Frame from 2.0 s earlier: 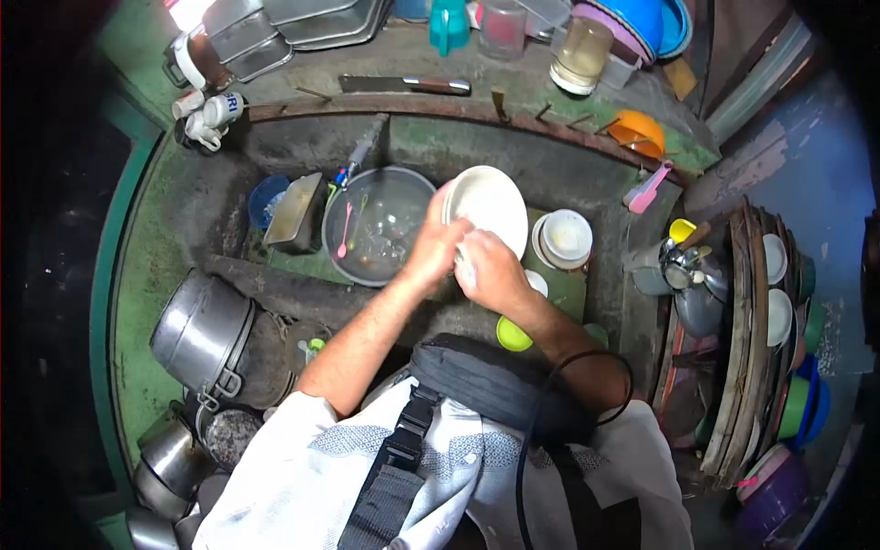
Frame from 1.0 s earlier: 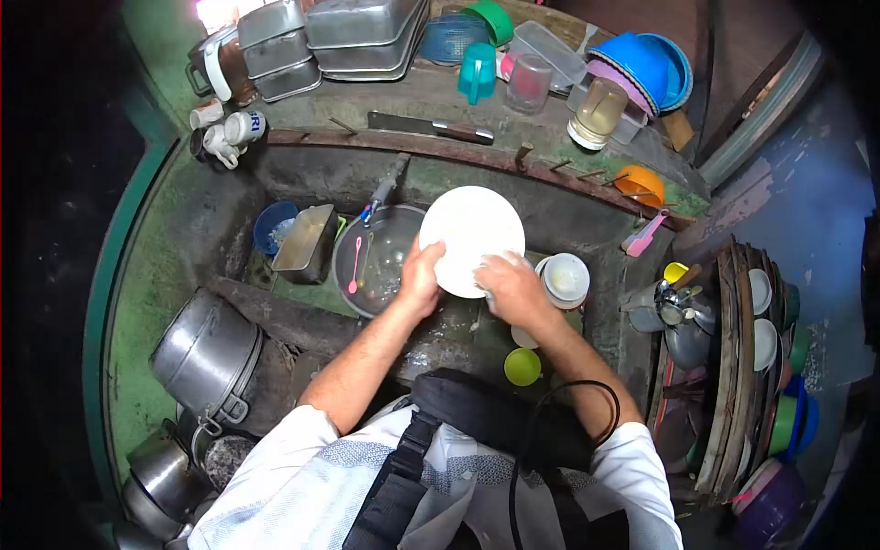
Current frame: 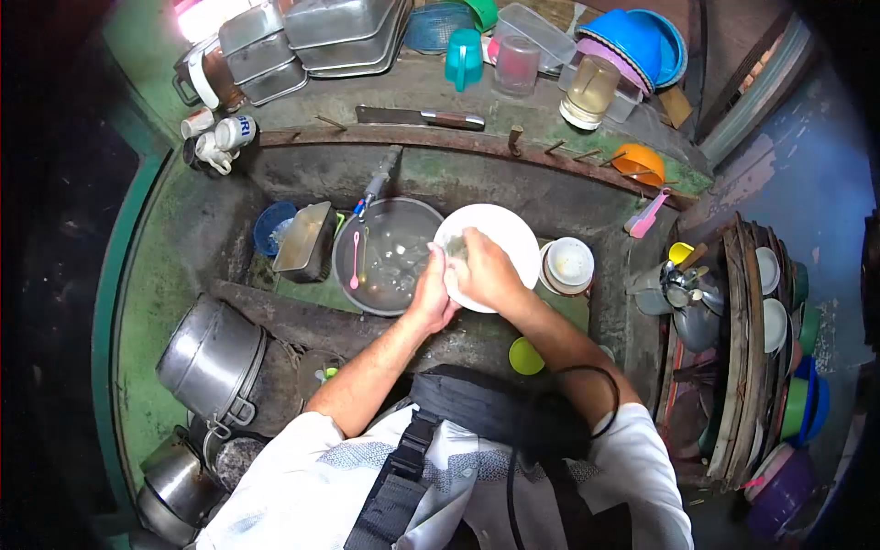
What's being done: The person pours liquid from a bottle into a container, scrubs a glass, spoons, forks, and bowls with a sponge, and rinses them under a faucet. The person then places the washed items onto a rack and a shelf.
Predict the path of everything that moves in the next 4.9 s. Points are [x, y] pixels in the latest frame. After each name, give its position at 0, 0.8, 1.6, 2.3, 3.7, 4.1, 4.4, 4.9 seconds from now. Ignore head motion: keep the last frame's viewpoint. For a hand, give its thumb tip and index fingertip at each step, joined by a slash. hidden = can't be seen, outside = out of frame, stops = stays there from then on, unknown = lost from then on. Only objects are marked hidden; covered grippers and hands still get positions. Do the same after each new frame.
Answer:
cream white bowl: [488, 254] [486, 245] [464, 243] [465, 250] [499, 240] [491, 271] [472, 285] [474, 224]
soapy green sponge: [457, 249] [460, 235] [455, 273] [455, 272] hidden hidden hidden hidden
left hand: [430, 239]/[456, 235] [426, 232]/[453, 225] [414, 230]/[447, 225] [416, 232]/[452, 231] [460, 237]/[463, 223] [482, 250]/[493, 247] [468, 252]/[480, 241] [463, 236]/[478, 226]
right hand: [457, 251]/[471, 238] [462, 230]/[472, 218] [459, 263]/[463, 253] [458, 266]/[456, 256] [532, 245]/[515, 224] [512, 228]/[507, 226] [479, 259]/[478, 253] [482, 264]/[491, 240]

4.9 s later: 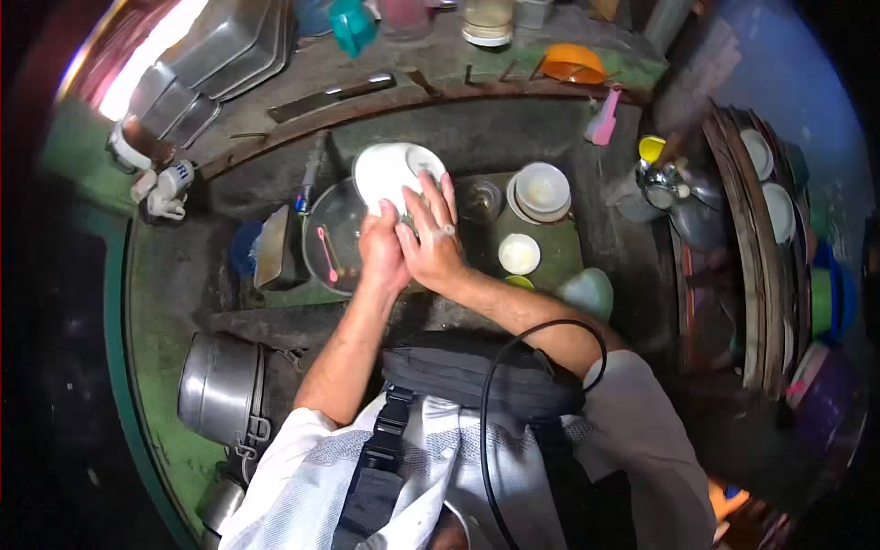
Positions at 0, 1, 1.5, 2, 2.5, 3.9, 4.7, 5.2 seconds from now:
cream white bowl: [399, 179] [385, 203] [403, 198] [400, 239] [465, 218] [521, 248] stops
white bowl: [542, 187] [542, 187] [542, 187] [542, 187] [542, 187] [537, 189] [327, 237] [347, 226]
soapy green sponge: hidden hidden hidden hidden hidden [566, 214] [534, 255] [584, 328]
left hand: [382, 196]/[399, 180] [368, 218]/[381, 192] [388, 251]/[404, 235] [376, 230]/[378, 204] [442, 240]/[445, 246] [389, 307]/[391, 307] [337, 250]/[322, 240] [341, 244]/[338, 235]
right hand: [408, 217]/[409, 190] [399, 205]/[388, 185] [426, 166]/[428, 144] [424, 227]/[415, 209] [494, 201]/[502, 184] [554, 195]/[551, 197] [532, 234]/[529, 249] [597, 286]/[589, 304]

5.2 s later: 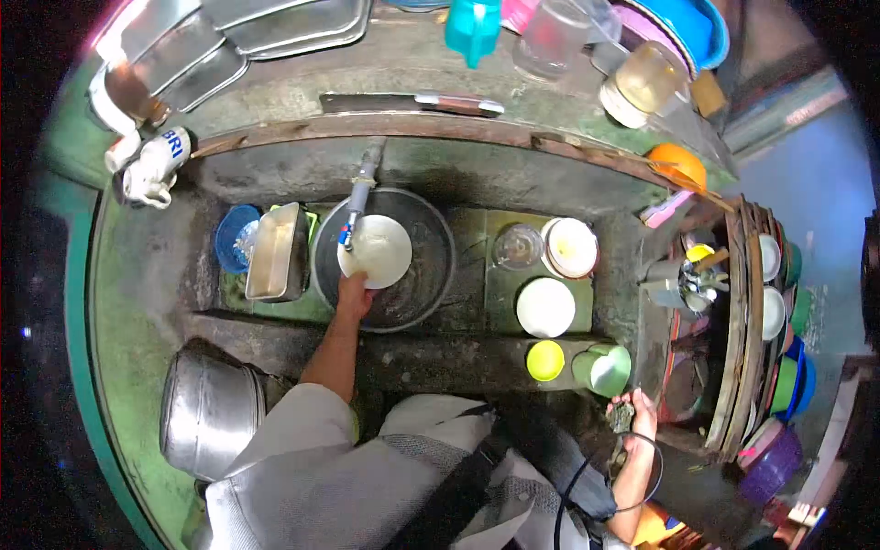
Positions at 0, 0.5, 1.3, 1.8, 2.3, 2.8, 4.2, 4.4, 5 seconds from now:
white bowl: [375, 252] [499, 253] [587, 334] [590, 322] [578, 317] [569, 302] [576, 293] [558, 298] [581, 319]
soapy green sponge: [622, 415] [602, 362] [589, 284] [556, 316] [583, 304] [557, 318] [557, 330] [580, 304] [554, 310]
left hand: [364, 269]/[358, 255] [461, 265]/[482, 227] [561, 311]/[557, 299] [548, 307]/[548, 276] [535, 303]/[537, 268] [526, 266]/[531, 255] [537, 293]/[536, 272] [517, 284]/[527, 269] [528, 303]/[535, 278]
right hand: [640, 382]/[630, 395] [601, 360]/[601, 355] [581, 299]/[583, 285] [563, 312]/[567, 297] [562, 311]/[562, 298] [556, 342]/[552, 319] [551, 349]/[548, 319] [570, 336]/[565, 301] [548, 339]/[546, 297]

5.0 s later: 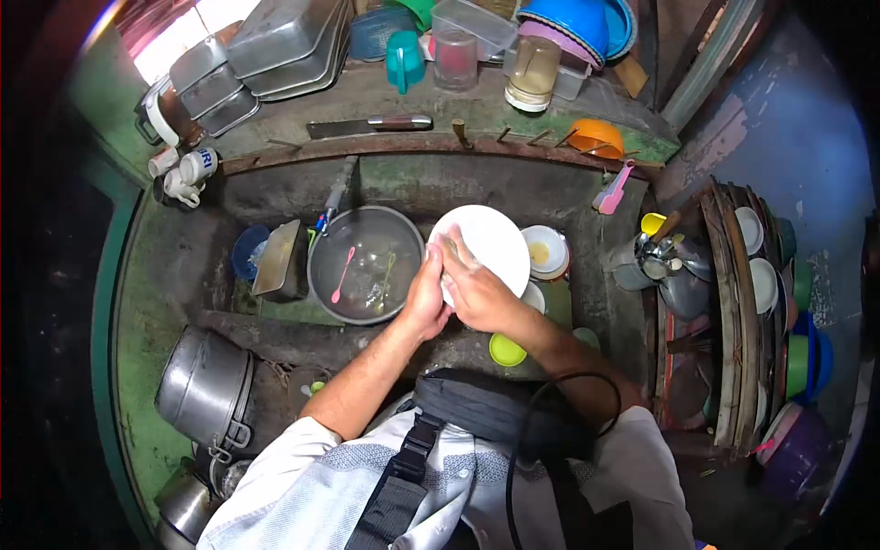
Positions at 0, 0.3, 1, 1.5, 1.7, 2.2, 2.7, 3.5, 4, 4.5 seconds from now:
white bowl: [481, 254] [467, 250] [470, 229] [455, 254] [452, 258] [410, 222] [428, 216] [516, 307] stops
small white bowl with yellow residue: [543, 250] [543, 250] [543, 250] [543, 250] [543, 250] [543, 250] [543, 250] [543, 250] [543, 250] [525, 239]
soapy green sponge: [455, 247] [474, 257] [505, 250] [527, 245] [435, 238] [461, 197] [458, 218] [529, 270] [548, 284] hidden
left hand: [428, 239]/[450, 234] [432, 241]/[441, 226] [472, 256]/[449, 214] [417, 238]/[438, 231] [438, 250]/[450, 243] [378, 219]/[396, 205] [419, 238]/[427, 232] [397, 366]/[398, 361] [387, 394]/[386, 390] [384, 391]/[383, 389]
right hand: [457, 277]/[443, 234] [463, 279]/[454, 234] [471, 231]/[451, 215] [506, 232]/[503, 217] [440, 242]/[431, 226] [450, 197]/[448, 183] [446, 210]/[460, 193] [531, 293]/[537, 280] [541, 260]/[541, 262] [538, 237]/[541, 239]

